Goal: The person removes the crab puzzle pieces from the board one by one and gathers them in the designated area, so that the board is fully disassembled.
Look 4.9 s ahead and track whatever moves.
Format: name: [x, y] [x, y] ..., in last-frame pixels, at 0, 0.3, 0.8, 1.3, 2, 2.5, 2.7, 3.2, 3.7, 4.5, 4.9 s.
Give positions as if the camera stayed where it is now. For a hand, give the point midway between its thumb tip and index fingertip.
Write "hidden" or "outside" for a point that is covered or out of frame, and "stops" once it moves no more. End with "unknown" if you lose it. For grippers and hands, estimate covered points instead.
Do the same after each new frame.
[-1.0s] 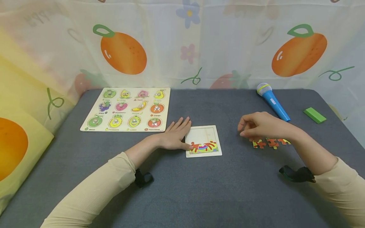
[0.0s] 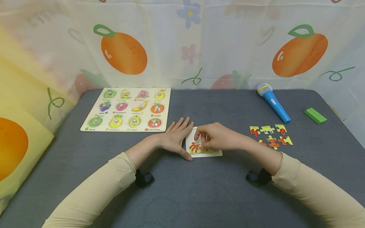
crab leg corner puzzle piece: [194, 148] [194, 148] [194, 148] [194, 148] [194, 148] [194, 148] [194, 148] [194, 148] [194, 148] [200, 145] [207, 144]
right hand: [195, 145] [194, 147] [194, 147] [194, 148] [194, 147] [193, 147] [193, 147] [193, 145] [192, 142] [197, 140] [204, 139]

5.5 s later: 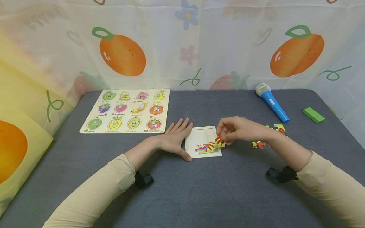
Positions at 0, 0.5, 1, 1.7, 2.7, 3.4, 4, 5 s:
crab leg corner puzzle piece: [220, 142] [232, 142] [243, 145] [258, 152] [262, 157] stops
right hand: [216, 137] [229, 137] [240, 140] [254, 147] [258, 151] [258, 148] [249, 147] [222, 146]

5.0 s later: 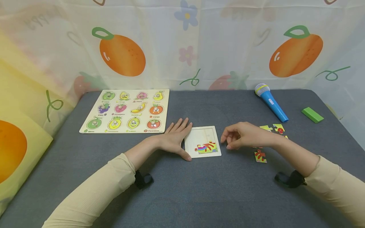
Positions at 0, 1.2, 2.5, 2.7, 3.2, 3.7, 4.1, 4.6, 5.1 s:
right hand: [221, 146] [199, 148] [199, 149] [199, 149] [199, 149] [199, 149] [198, 148] [198, 146] [202, 143]

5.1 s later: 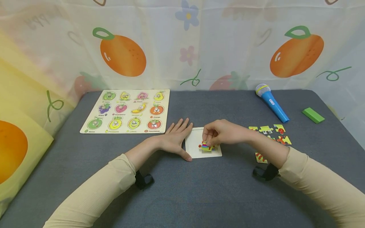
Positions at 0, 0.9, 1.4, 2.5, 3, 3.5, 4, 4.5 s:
rainbow striped edge puzzle piece: [206, 147] [225, 145] [244, 142] [277, 153] [278, 157] stops
right hand: [203, 144] [222, 141] [240, 139] [272, 149] [273, 152] [272, 153] [273, 151] [269, 148]

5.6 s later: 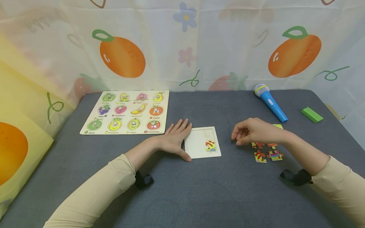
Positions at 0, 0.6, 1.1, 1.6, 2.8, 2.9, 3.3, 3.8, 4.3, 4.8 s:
right hand: [231, 142] [215, 143] [208, 143] [206, 145] [206, 147] [206, 147] [207, 147] [207, 148] [206, 146] [208, 142]

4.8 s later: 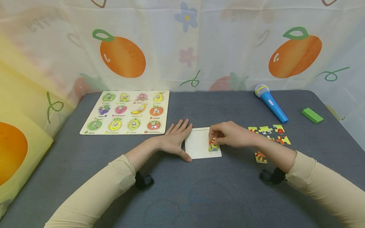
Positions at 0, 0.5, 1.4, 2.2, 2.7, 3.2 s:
crab leg and rainbow corner puzzle piece: [213, 145] [223, 140] [245, 136] [275, 143] [291, 151] hidden
right hand: [209, 143] [217, 138] [238, 133] [269, 139] [282, 146] unknown

